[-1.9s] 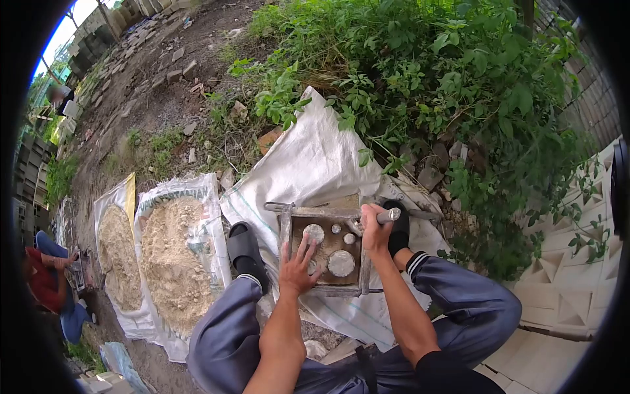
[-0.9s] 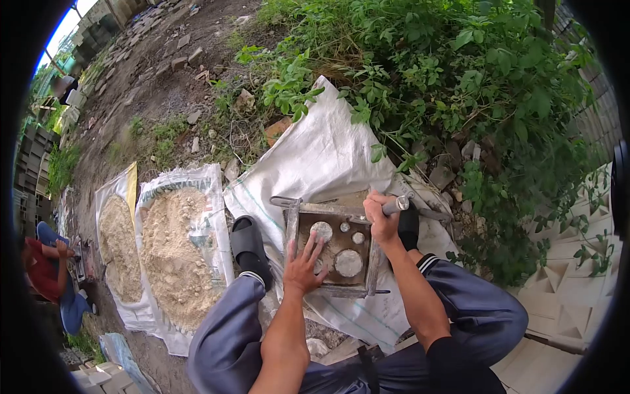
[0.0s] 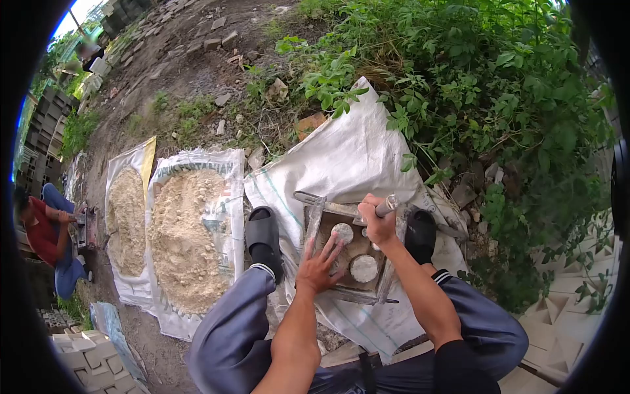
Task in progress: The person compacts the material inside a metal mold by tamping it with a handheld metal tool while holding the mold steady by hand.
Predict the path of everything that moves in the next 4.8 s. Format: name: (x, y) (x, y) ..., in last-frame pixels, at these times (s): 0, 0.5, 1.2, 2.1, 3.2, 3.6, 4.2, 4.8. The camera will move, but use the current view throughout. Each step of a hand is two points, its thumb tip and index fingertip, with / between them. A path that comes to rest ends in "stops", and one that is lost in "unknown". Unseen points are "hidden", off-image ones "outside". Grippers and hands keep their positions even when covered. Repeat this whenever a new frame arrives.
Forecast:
metal tamping rod: (378, 212) (361, 221) (338, 205) (415, 223) (419, 237) (402, 232) (399, 241) (403, 244)
right hand: (361, 207)/(368, 218) (345, 209)/(349, 219) (322, 203)/(329, 211) (397, 215)/(397, 229) (400, 217)/(400, 231) (386, 226)/(394, 239) (386, 234)/(387, 243) (388, 236)/(388, 247)

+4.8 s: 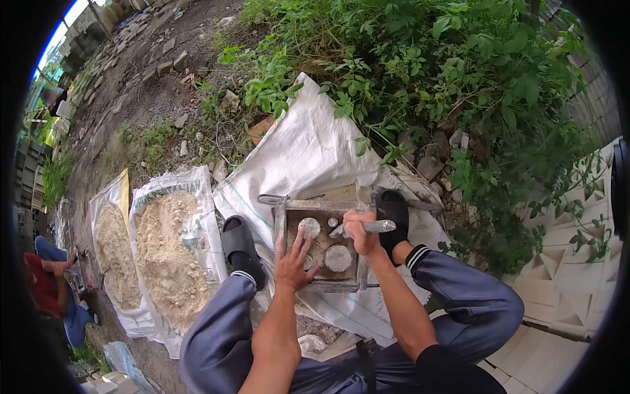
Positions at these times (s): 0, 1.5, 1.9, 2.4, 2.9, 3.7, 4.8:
metal tamping rod: (364, 228) (372, 224) (354, 231) (371, 217) (357, 226) (378, 220) (358, 223)

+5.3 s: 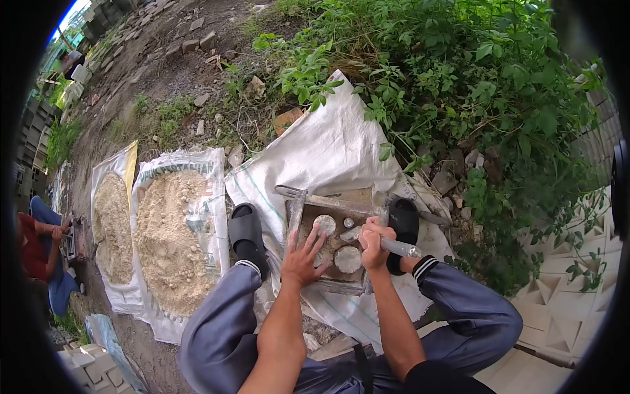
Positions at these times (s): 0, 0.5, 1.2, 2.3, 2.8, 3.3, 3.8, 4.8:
metal tamping rod: (383, 242) (366, 235) (372, 242) (377, 252) (381, 266) (393, 250) (401, 255) (386, 256)
right hand: (364, 232)/(361, 237) (347, 229)/(351, 238) (352, 237)/(355, 245) (372, 237)/(369, 249) (371, 251)/(370, 260) (382, 234)/(375, 244) (387, 233)/(383, 245) (377, 240)/(370, 251)

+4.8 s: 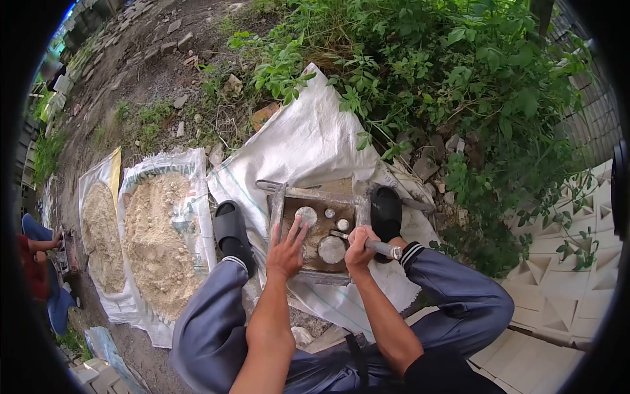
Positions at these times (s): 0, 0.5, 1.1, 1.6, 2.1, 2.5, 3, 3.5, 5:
metal tamping rod: (368, 243) (389, 246) (383, 224) (390, 203) (385, 229) (397, 239) (379, 253) (386, 278) (386, 216)
right hand: (358, 228)/(352, 240) (411, 223)/(397, 243) (375, 203)/(378, 220) (374, 182)/(369, 202) (375, 213)/(375, 227) (389, 217)/(385, 238) (373, 235)/(371, 253) (373, 256)/(372, 272) (373, 197)/(374, 213)

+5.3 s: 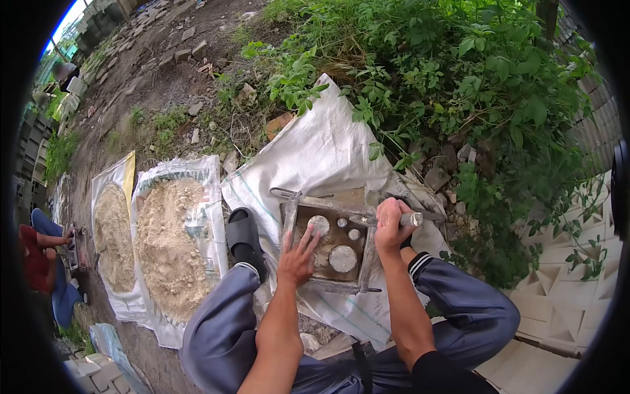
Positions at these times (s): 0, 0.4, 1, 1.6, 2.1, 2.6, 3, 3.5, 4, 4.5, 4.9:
metal tamping rod: (396, 220) (389, 215) (370, 230) (342, 213) (318, 206) (374, 221) (384, 226) (351, 214) (345, 212) (344, 229) (319, 222)
right hand: (391, 198)/(389, 222) (376, 194)/(375, 215) (357, 214)/(356, 223) (319, 201)/(326, 213) (297, 199)/(305, 210) (363, 210)/(367, 224) (374, 212)/(372, 226) (338, 211)/(343, 220) (331, 201)/(338, 213) (329, 214)/(331, 222) (303, 211)/(309, 217)

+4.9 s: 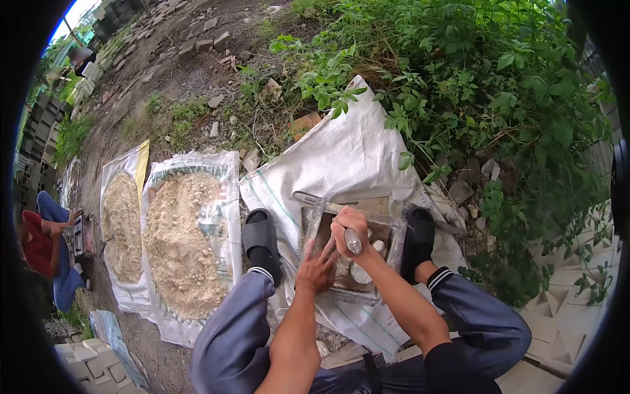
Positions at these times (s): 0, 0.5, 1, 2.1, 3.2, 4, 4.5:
metal tamping rod: (349, 234) (409, 253) (411, 233) (410, 240) (425, 234) (425, 229) (411, 230)
right hand: (334, 222)/(339, 228) (394, 235)/(396, 243) (399, 222)/(398, 231) (402, 228)/(400, 241) (410, 221)/(403, 231) (408, 218)/(405, 230) (400, 222)/(397, 233)

